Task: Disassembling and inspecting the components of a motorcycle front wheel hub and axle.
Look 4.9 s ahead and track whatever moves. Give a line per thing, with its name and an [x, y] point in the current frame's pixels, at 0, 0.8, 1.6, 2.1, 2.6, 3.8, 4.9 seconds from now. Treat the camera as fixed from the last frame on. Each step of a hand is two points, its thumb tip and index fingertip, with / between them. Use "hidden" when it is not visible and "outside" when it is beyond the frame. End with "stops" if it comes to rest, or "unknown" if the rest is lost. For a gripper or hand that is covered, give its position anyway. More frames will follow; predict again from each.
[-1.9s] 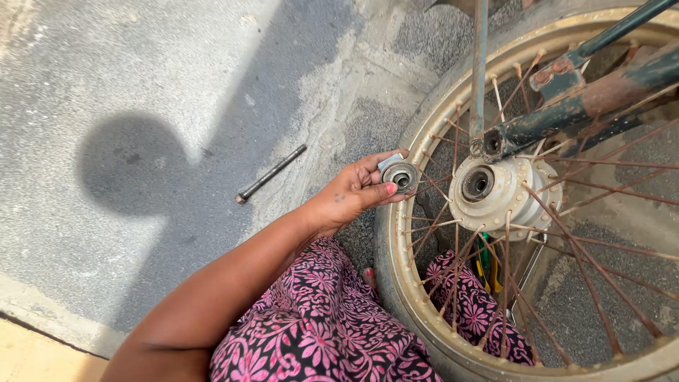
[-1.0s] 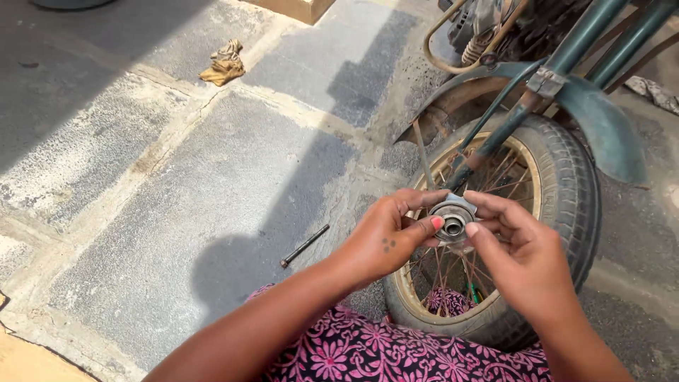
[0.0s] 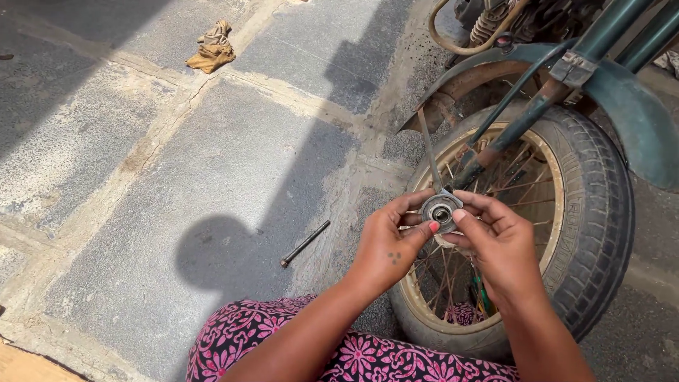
round metal hub spacer (speedometer drive): [441, 212] [443, 217] [443, 217] [440, 207] [469, 201] [476, 212] [477, 215]
left hand: [434, 226]/[431, 195] [430, 216]/[426, 188] [438, 211]/[442, 195] [434, 207]/[432, 194] [453, 213]/[448, 189] [466, 236]/[469, 182] [462, 241]/[474, 186]
right hand: [458, 213]/[456, 194] [456, 221]/[458, 201] [456, 224]/[459, 207] [445, 223]/[453, 205] [485, 210]/[474, 200] [495, 214]/[479, 203] [494, 217]/[480, 207]

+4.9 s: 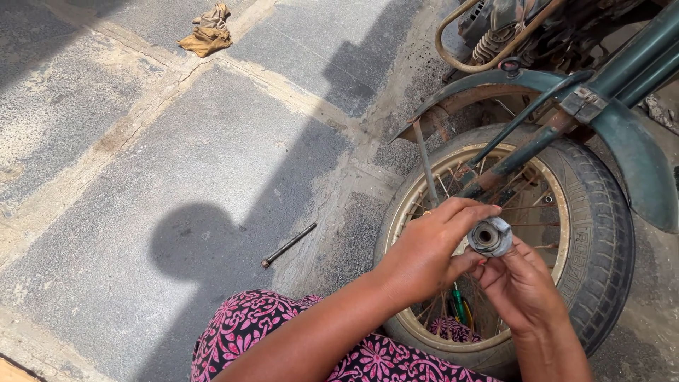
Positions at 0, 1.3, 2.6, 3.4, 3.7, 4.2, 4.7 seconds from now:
round metal hub spacer (speedometer drive): [489, 237] [459, 225] [460, 229] stops
left hand: [478, 264]/[498, 209] [466, 246]/[455, 214] [461, 246]/[454, 209] [464, 253]/[468, 210] [465, 252]/[468, 210] [452, 228]/[457, 207] [455, 232]/[458, 208]
right hand: [500, 239]/[487, 228] [477, 231]/[470, 227] [481, 234]/[482, 230] [480, 238]/[484, 232] [481, 238]/[485, 232] [487, 240]/[492, 233] [477, 244]/[487, 234]

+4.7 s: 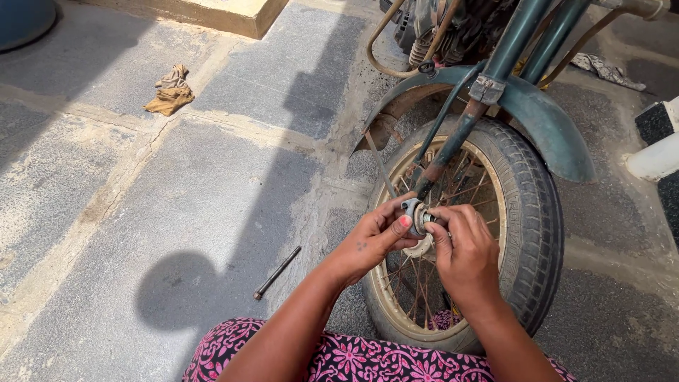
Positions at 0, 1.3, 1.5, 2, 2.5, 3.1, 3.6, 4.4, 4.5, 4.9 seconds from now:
round metal hub spacer (speedometer drive): [416, 218] [421, 216] [421, 216] [414, 210] [389, 232] [397, 236] [397, 235] [401, 232] stops
left hand: [409, 218]/[414, 195] [422, 230]/[421, 195] [421, 230]/[420, 195] [405, 214]/[412, 197] [391, 229]/[396, 237] [391, 236]/[394, 236] [396, 247]/[395, 234] [399, 251]/[393, 230] stops
right hand: [429, 225]/[436, 213] [430, 225]/[439, 217] [430, 225]/[439, 217] [449, 215]/[449, 205] [541, 206]/[541, 200] [558, 219]/[570, 202] [537, 220]/[558, 199] [526, 219]/[554, 197] [524, 219]/[554, 196] [516, 224]/[551, 201]

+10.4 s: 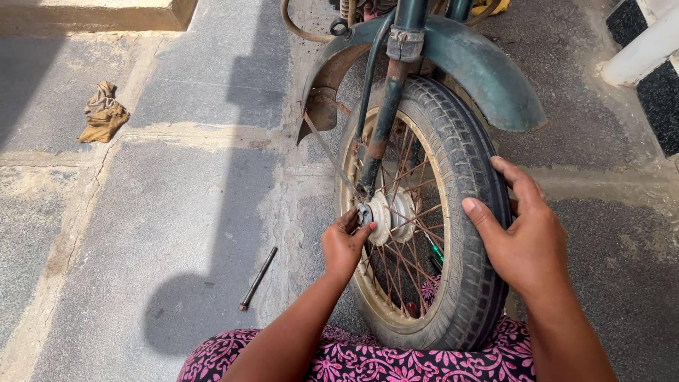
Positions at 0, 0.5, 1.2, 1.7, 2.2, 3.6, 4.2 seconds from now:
round metal hub spacer (speedometer drive): [364, 215] [364, 216] [366, 218] [367, 218] [367, 219] [352, 220] [311, 226]
spoked motorcycle front wheel: [402, 214] [403, 214] [401, 217] [397, 221] [393, 222] [385, 226] [389, 206]
left hand: [372, 226]/[352, 208] [372, 227]/[356, 214] [365, 223]/[355, 213] [368, 224]/[353, 218] [368, 230]/[356, 210] [362, 231]/[351, 215] [314, 224]/[308, 223]
right hand: [465, 202]/[499, 162] [466, 202]/[500, 162] [468, 203]/[500, 162] [472, 205]/[502, 165] [472, 203]/[502, 163] [469, 204]/[498, 163] [478, 193]/[509, 152]

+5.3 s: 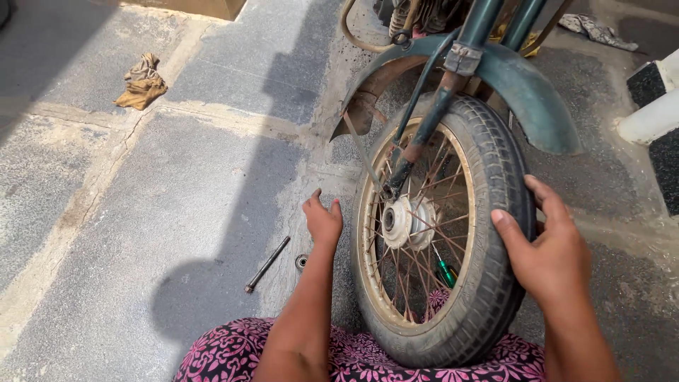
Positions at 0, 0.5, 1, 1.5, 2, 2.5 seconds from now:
spoked motorcycle front wheel: [421, 223] [430, 238] [462, 252] [528, 249] [556, 266] [546, 234]
left hand: [335, 202]/[317, 191] [383, 184]/[372, 170] [529, 282]/[479, 208] [548, 322]/[585, 272] [534, 308]/[570, 239] [507, 278]/[523, 201]
right hand: [497, 214]/[536, 180] [505, 229]/[541, 196] [523, 231]/[544, 195] [555, 235]/[554, 198] [625, 243]/[605, 212] [526, 285]/[515, 274]

